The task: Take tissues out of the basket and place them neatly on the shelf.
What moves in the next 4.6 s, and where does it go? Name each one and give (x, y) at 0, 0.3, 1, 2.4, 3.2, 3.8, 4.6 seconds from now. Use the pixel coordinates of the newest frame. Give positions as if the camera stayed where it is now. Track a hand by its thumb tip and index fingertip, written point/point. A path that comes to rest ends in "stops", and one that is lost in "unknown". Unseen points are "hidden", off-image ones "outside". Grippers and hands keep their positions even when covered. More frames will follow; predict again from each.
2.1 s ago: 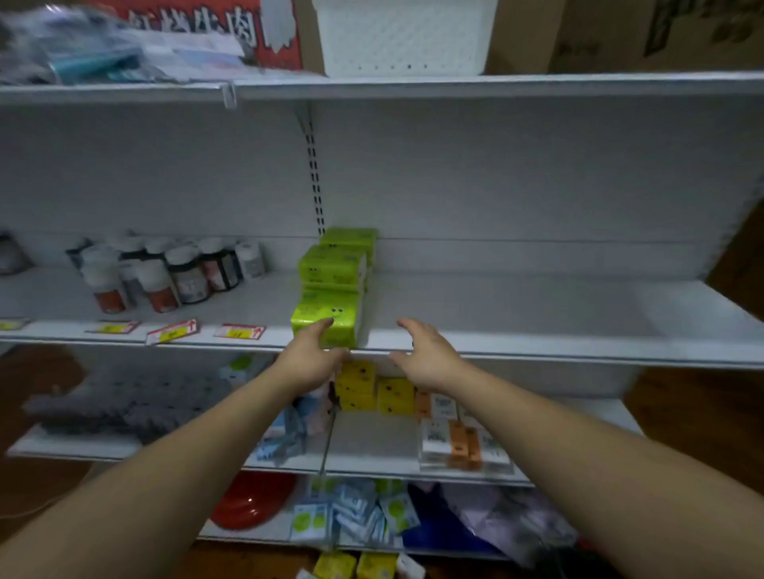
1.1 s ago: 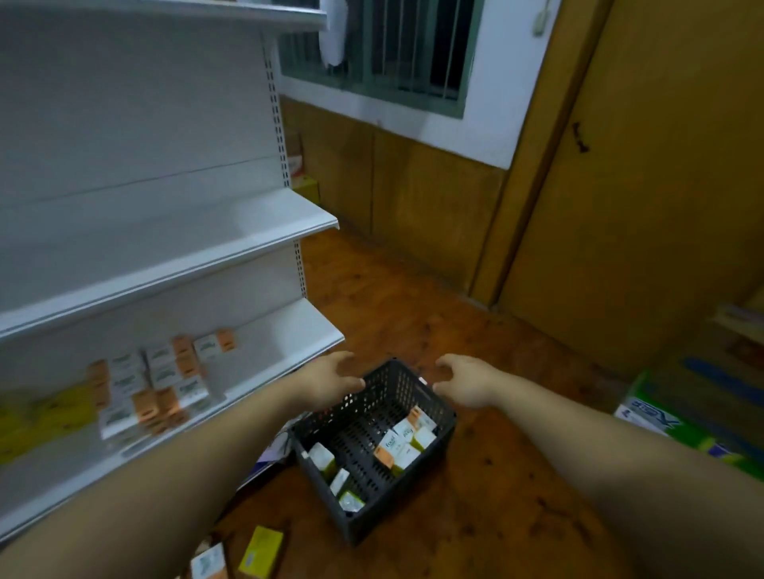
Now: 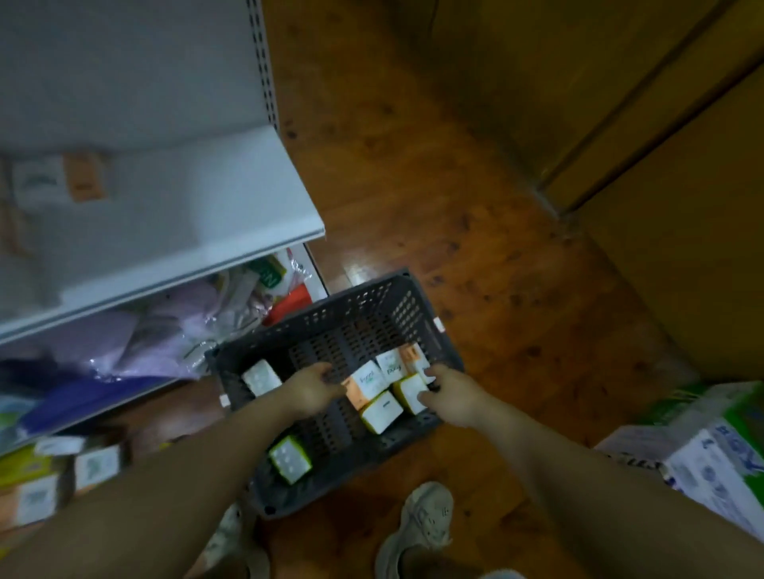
yellow winking-face tissue pack: (382, 413) (382, 413) (367, 391) hidden hidden outside outside
left hand: (349, 385)/(327, 361) (353, 407)/(345, 402) (364, 402)/(344, 389) unknown
right hand: (419, 390)/(426, 364) (388, 398)/(394, 379) (378, 385)/(387, 388) unknown

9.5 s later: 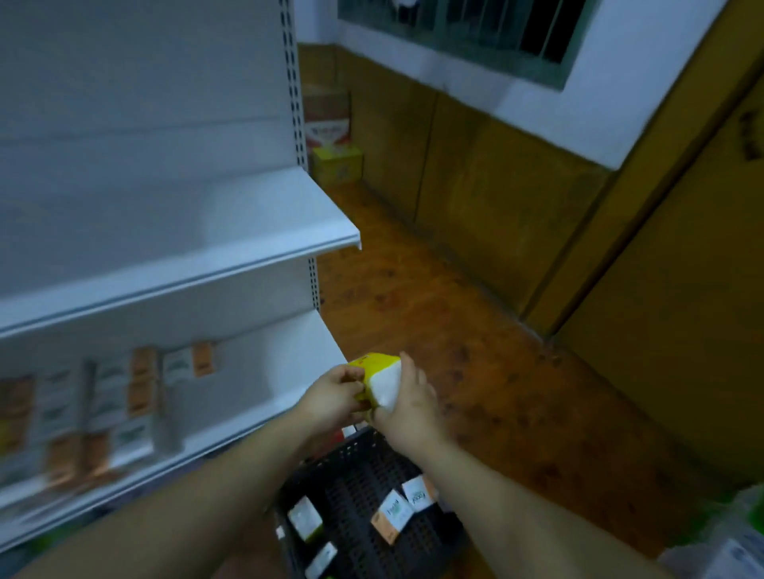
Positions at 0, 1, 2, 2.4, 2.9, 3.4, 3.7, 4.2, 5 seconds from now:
yellow winking-face tissue pack: (377, 380) outside outside outside outside outside outside stops
right hand: (373, 405)/(401, 347) outside outside outside outside outside outside outside outside

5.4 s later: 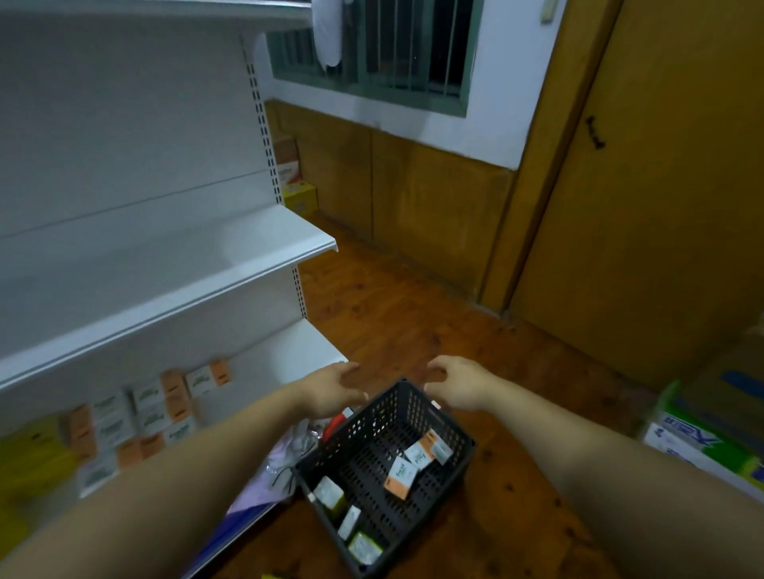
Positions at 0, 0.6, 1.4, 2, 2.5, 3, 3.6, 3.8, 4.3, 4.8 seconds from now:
white and orange Facial tissue pack: (401, 476) (401, 476) (400, 477) (363, 426) (288, 399) (234, 416) (218, 400) stops
left hand: (366, 395)/(357, 362) (374, 393)/(364, 379) (396, 481)/(389, 479) (355, 437)/(346, 426) (280, 420)/(268, 402) (239, 438)/(232, 429) (250, 422)/(230, 406) (299, 413)/(285, 392) (400, 445)/(392, 429) (418, 451)/(413, 436)
right hand: (421, 383)/(426, 361) (407, 390)/(410, 378) (408, 474)/(404, 451) (372, 425)/(371, 407) (300, 408)/(297, 388) (252, 412)/(247, 403) (260, 404)/(253, 390) (314, 396)/(310, 383) (420, 441)/(423, 432) (432, 442)/(429, 427)

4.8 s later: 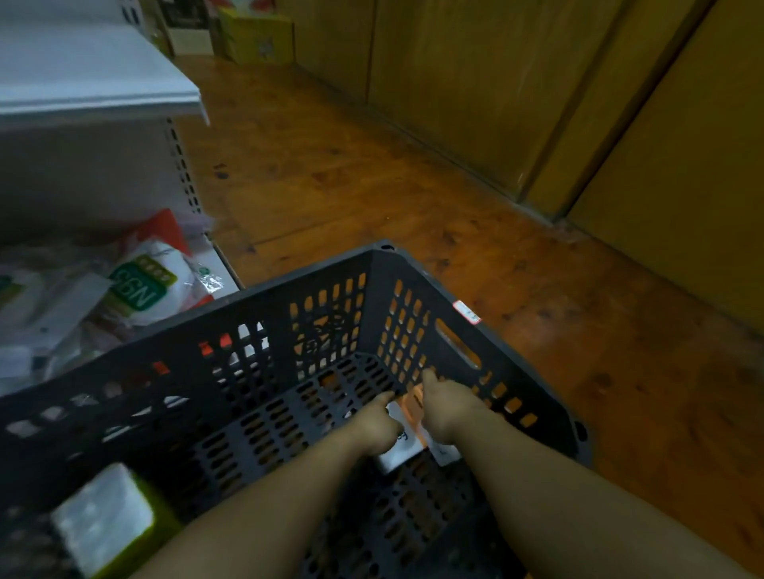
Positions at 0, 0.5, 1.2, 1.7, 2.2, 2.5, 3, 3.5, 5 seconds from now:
white and orange Facial tissue pack: (405, 430) (346, 366) outside outside outside outside outside stops
yellow winking-face tissue pack: (116, 523) (116, 523) (116, 523) (116, 523) (116, 523) (116, 523) (116, 523) (85, 534) hidden
left hand: (395, 424)/(387, 386) (342, 393)/(319, 364) outside outside outside outside outside (112, 410)/(146, 396) unknown
right hand: (433, 407)/(427, 371) (372, 372)/(375, 341) outside outside outside outside outside (114, 523)/(157, 493) unknown

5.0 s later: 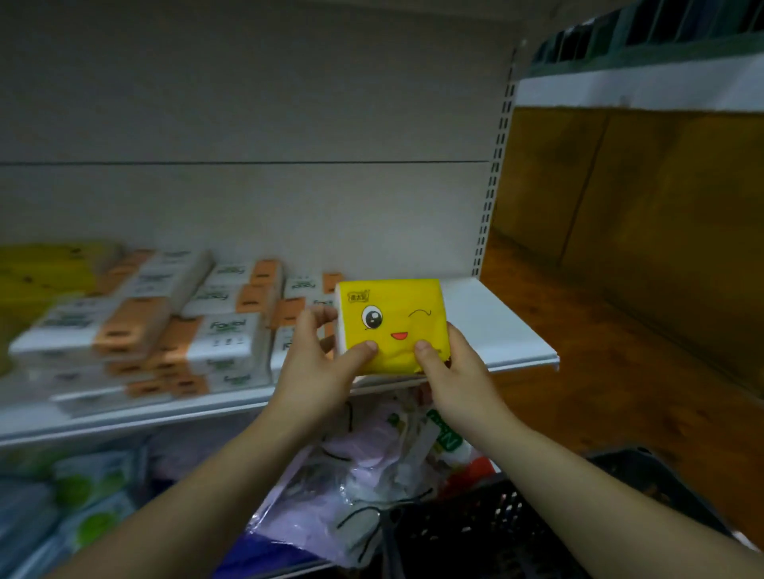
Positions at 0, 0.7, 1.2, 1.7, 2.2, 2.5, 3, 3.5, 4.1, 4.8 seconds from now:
yellow winking-face tissue pack: (392, 326) (344, 235) outside hidden hidden hidden outside outside outside outside
left hand: (370, 338)/(345, 310) (311, 271)/(296, 238) outside unknown
right hand: (412, 337)/(409, 319) (368, 280)/(381, 218) outside unknown

